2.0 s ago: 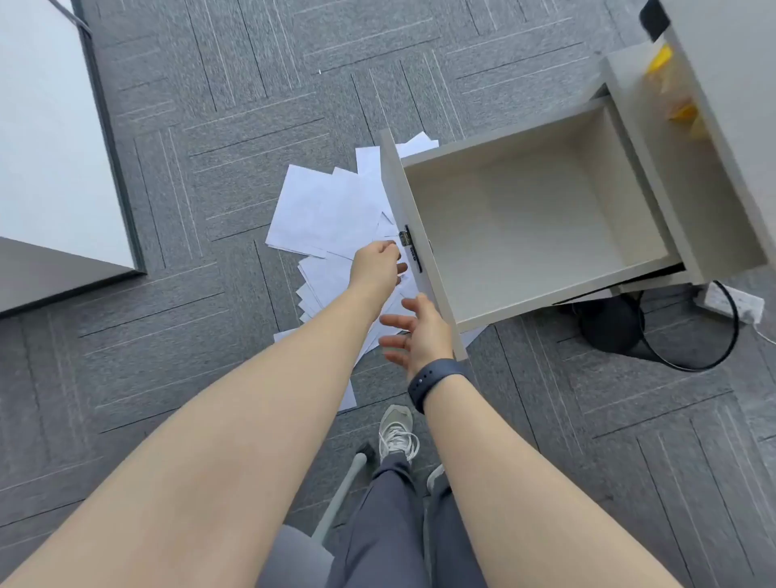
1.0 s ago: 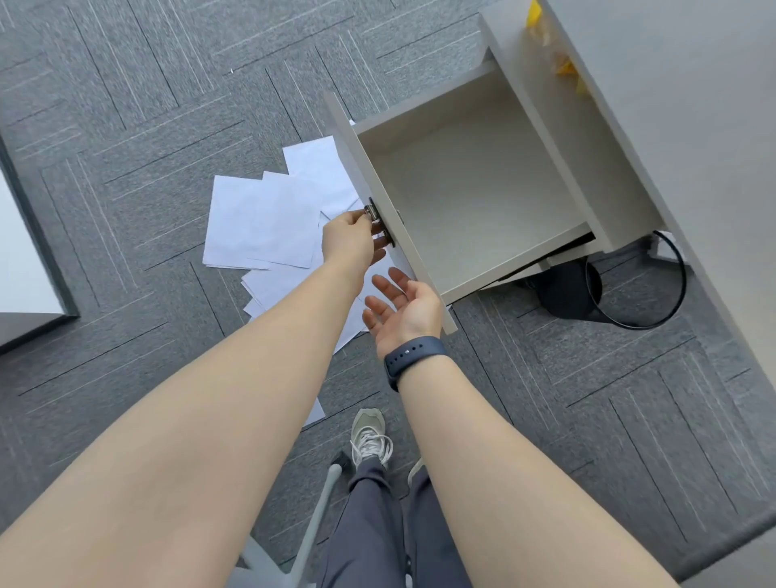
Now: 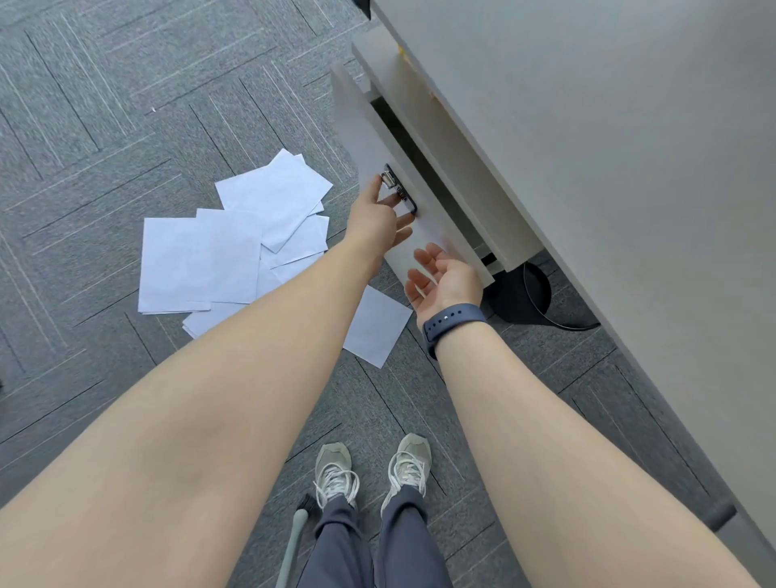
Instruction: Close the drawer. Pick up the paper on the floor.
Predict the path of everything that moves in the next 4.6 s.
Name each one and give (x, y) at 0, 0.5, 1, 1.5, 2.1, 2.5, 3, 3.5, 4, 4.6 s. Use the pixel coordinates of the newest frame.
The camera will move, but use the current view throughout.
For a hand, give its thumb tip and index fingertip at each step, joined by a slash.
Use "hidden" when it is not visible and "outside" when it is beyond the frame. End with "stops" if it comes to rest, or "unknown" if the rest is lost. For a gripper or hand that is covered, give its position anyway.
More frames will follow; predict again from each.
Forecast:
grey cabinet drawer: (406, 188) (420, 185) (422, 185) (422, 185) (422, 185) (422, 185) (422, 185) (422, 185) hidden hidden
white paper stack: (235, 464) (235, 464) (235, 464) (235, 464) (235, 464) (235, 464) (235, 464) (235, 464) (235, 464) (225, 432)
left hand: (383, 228)/(375, 181) (408, 217)/(400, 169) (400, 185)/(402, 165) (401, 170)/(396, 169) (403, 159)/(397, 175) (407, 165)/(397, 180) (300, 243)/(313, 260) (157, 365)/(178, 367) (174, 434)/(179, 432) (214, 443)/(199, 455)
right hand: (435, 267)/(423, 247) (453, 258)/(444, 235) (452, 256)/(443, 234) (448, 242)/(436, 228) (445, 240)/(432, 225) (446, 238)/(432, 225) (364, 252)/(347, 238) (180, 322)/(162, 319) (208, 369)/(198, 373) (241, 384)/(239, 385)

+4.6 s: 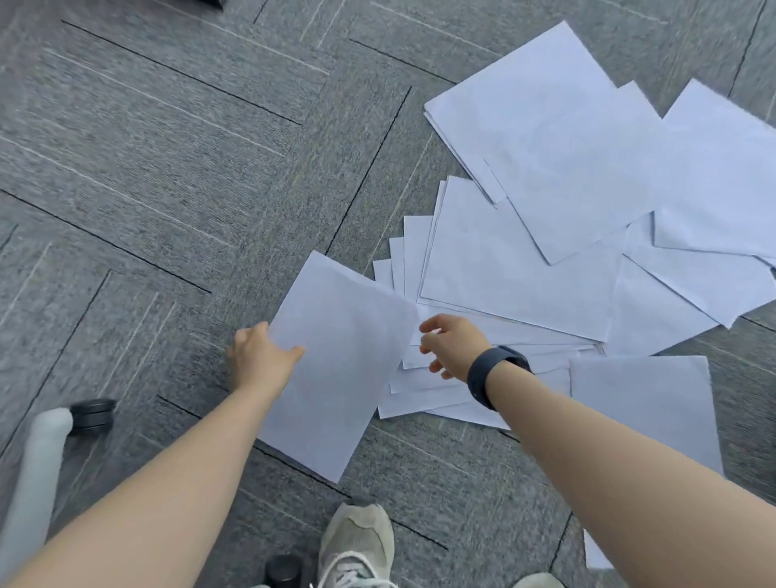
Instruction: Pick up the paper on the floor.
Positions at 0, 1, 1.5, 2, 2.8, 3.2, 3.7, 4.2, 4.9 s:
white paper stack: (333, 364) (328, 351) (335, 322) (346, 333) (317, 320) (300, 336) (308, 329) (343, 334) (313, 308)
white paper sheets: (521, 267) (521, 267) (500, 274) (379, 332) hidden hidden hidden hidden hidden
white paper sheets: hidden hidden hidden (488, 277) (488, 277) (488, 277) (482, 292) (369, 330) hidden
left hand: (301, 349)/(269, 335) (288, 319)/(273, 335) (289, 309)/(296, 304) (309, 298)/(325, 294) (274, 330)/(269, 311) (255, 343)/(251, 323) (269, 339)/(266, 322) (313, 319)/(320, 300) (275, 323)/(273, 309)
right hand: (429, 338)/(418, 331) (453, 300)/(444, 264) (448, 251)/(440, 245) (340, 257)/(334, 259) (421, 336)/(413, 295) (447, 371)/(420, 314) (442, 303)/(435, 301) (334, 282)/(319, 286) (421, 353)/(408, 312)

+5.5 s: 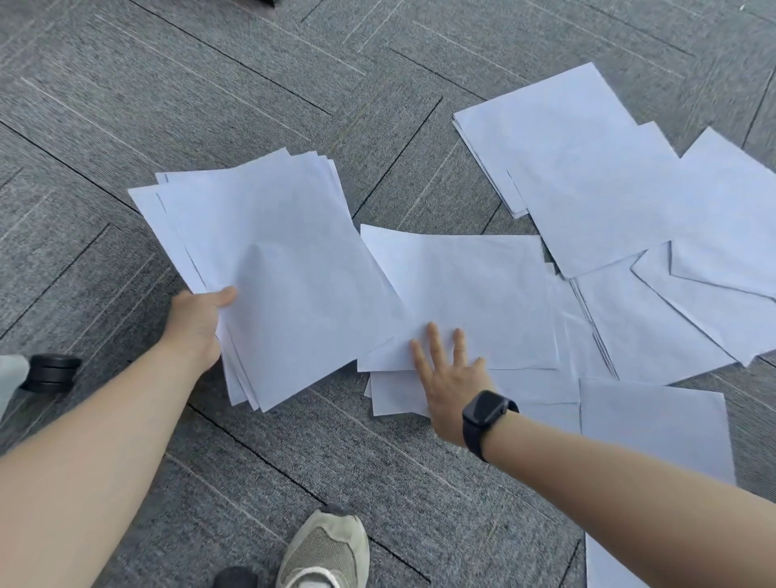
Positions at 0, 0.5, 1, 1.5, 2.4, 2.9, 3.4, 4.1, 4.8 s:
white paper stack: (276, 276) (245, 270) (332, 290) (408, 304) (418, 295) (387, 286) (389, 276) (514, 310) (538, 323)
white paper sheets: (461, 303) (475, 294) (452, 273) (422, 287) hidden hidden hidden hidden hidden
white paper sheet: hidden (506, 398) (506, 398) (506, 398) (506, 398) (506, 398) (515, 387) (636, 463) (628, 479)
left hand: (235, 290)/(229, 282) (214, 285)/(202, 287) (290, 304)/(290, 293) (384, 284)/(377, 277) (393, 296)/(383, 289) (351, 294)/(346, 282) (353, 288)/(354, 278) (480, 305)/(482, 286) (506, 315)/(503, 298)
right hand: (435, 404)/(413, 337) (460, 340)/(438, 317) (444, 259)/(442, 264) (345, 258)/(357, 272) (494, 288)/(497, 273) (494, 325)/(511, 288) (517, 304)/(517, 305) (713, 451)/(696, 444) (687, 456)/(731, 475)

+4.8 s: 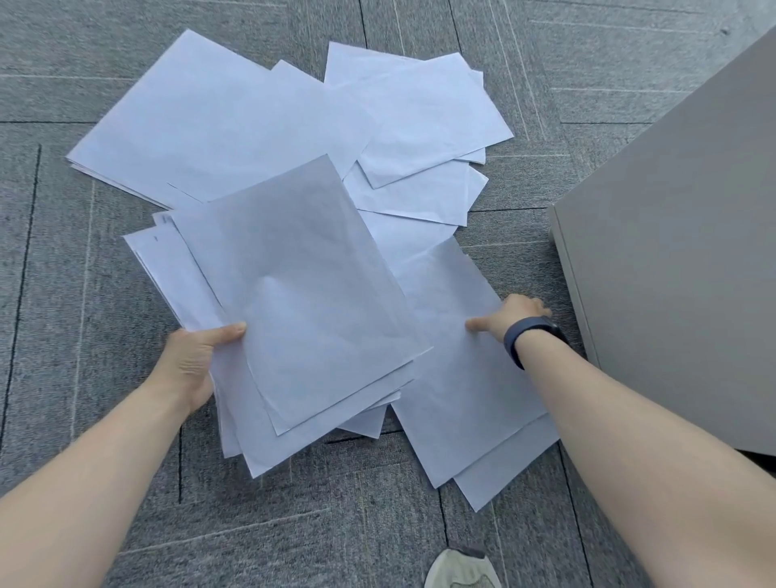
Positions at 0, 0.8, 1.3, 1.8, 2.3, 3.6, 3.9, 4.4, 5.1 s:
white paper stack: (289, 309) (258, 327) (265, 330) (259, 338) (173, 347) (163, 352) (166, 350) (167, 349) (145, 360)
white paper sheet: (461, 364) (367, 206) (285, 300) hidden hidden hidden hidden hidden hidden
white paper sheet: (503, 436) (342, 194) (280, 315) hidden hidden hidden hidden hidden hidden
white paper sheets: (218, 127) (218, 127) (218, 127) (218, 127) (218, 127) (172, 126) (174, 127) (134, 109) (115, 324)
left hand: (246, 328)/(244, 309) (213, 343)/(207, 326) (196, 337)/(214, 331) (208, 343)/(202, 327) (114, 365)/(108, 353) (103, 365)/(106, 361) (105, 368)/(103, 358) (107, 367)/(105, 360) outside/(78, 347)
right hand: (466, 325)/(505, 312) (411, 130)/(407, 131) (329, 249)/(322, 250) (305, 266)/(307, 249) (259, 236)/(260, 216) (203, 219)/(188, 190) (198, 205)/(189, 183) (167, 179)/(152, 168) (234, 359)/(194, 355)

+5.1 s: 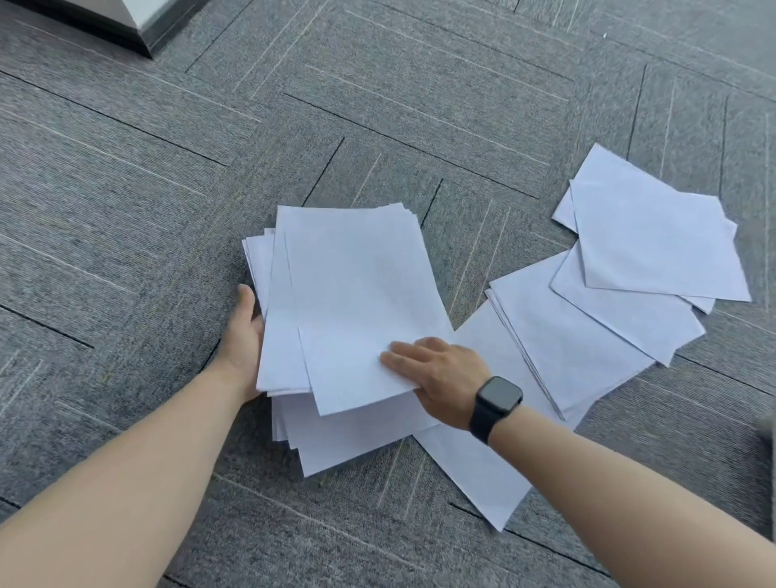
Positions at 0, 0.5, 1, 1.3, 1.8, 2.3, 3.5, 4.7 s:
white paper stack: (346, 339) (355, 333) (381, 346) (388, 351) (395, 362) (393, 367) (377, 337) (390, 344)
white paper sheets: (354, 303) (366, 327) hidden hidden hidden hidden hidden hidden
white paper sheets: (564, 333) (564, 333) (564, 333) (578, 327) (571, 292) (429, 329) hidden hidden
white paper sheet: (491, 424) (491, 424) (491, 424) (491, 424) (491, 424) (491, 424) (510, 389) (531, 266)
left hand: (249, 285)/(308, 303) (315, 342)/(311, 317) (329, 345)/(332, 322) (341, 350)/(338, 326) (343, 355)/(344, 332) (320, 292)/(351, 312) (334, 341)/(330, 321) (339, 337)/(343, 320)
right hand: (416, 380)/(384, 356) (387, 412)/(379, 376) (521, 372)/(546, 335) (546, 373)/(558, 334) (535, 340)/(520, 315) (424, 398)/(400, 381) (563, 379)/(611, 395) (623, 187)/(611, 202)

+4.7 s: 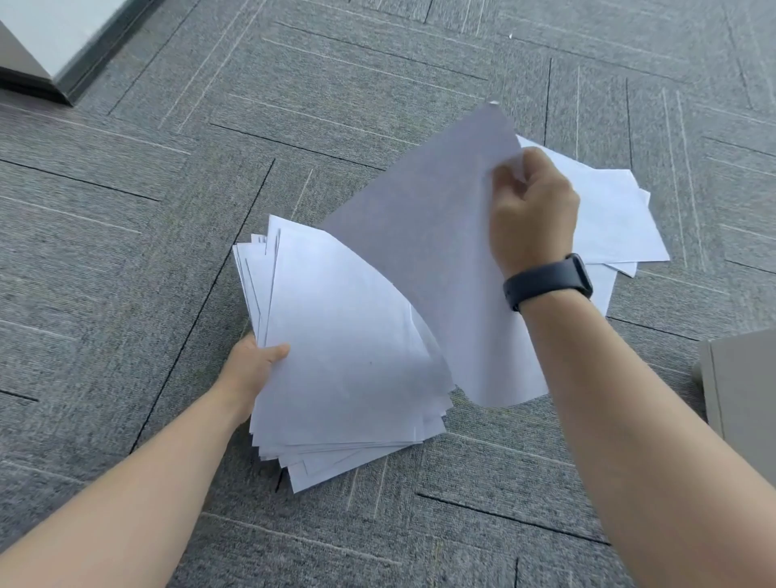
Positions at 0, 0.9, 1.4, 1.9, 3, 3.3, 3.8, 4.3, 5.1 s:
white paper stack: (342, 349) (351, 346) (366, 325) (406, 290) (410, 287) (406, 284) (403, 286) (405, 291) (388, 342)
white paper sheet: (443, 255) (374, 316) hidden hidden hidden hidden hidden hidden hidden
white paper sheets: (606, 218) (606, 218) (606, 218) (606, 218) (556, 182) (562, 196) (569, 219) (584, 212) (402, 331)
left hand: (289, 351)/(293, 333) (288, 299)/(299, 312) (324, 337)/(325, 316) (368, 292)/(365, 281) (366, 290)/(362, 278) (368, 289)/(362, 275) (369, 289)/(361, 275) (364, 296)/(361, 282) (310, 298)/(340, 323)
right hand: (506, 173)/(498, 187) (432, 235)/(436, 253) (476, 254)/(475, 249) (513, 248)/(529, 238) (513, 200)/(509, 202) (549, 261)/(535, 256) (525, 289)/(526, 265) (559, 261)/(541, 242) (436, 427)/(397, 401)

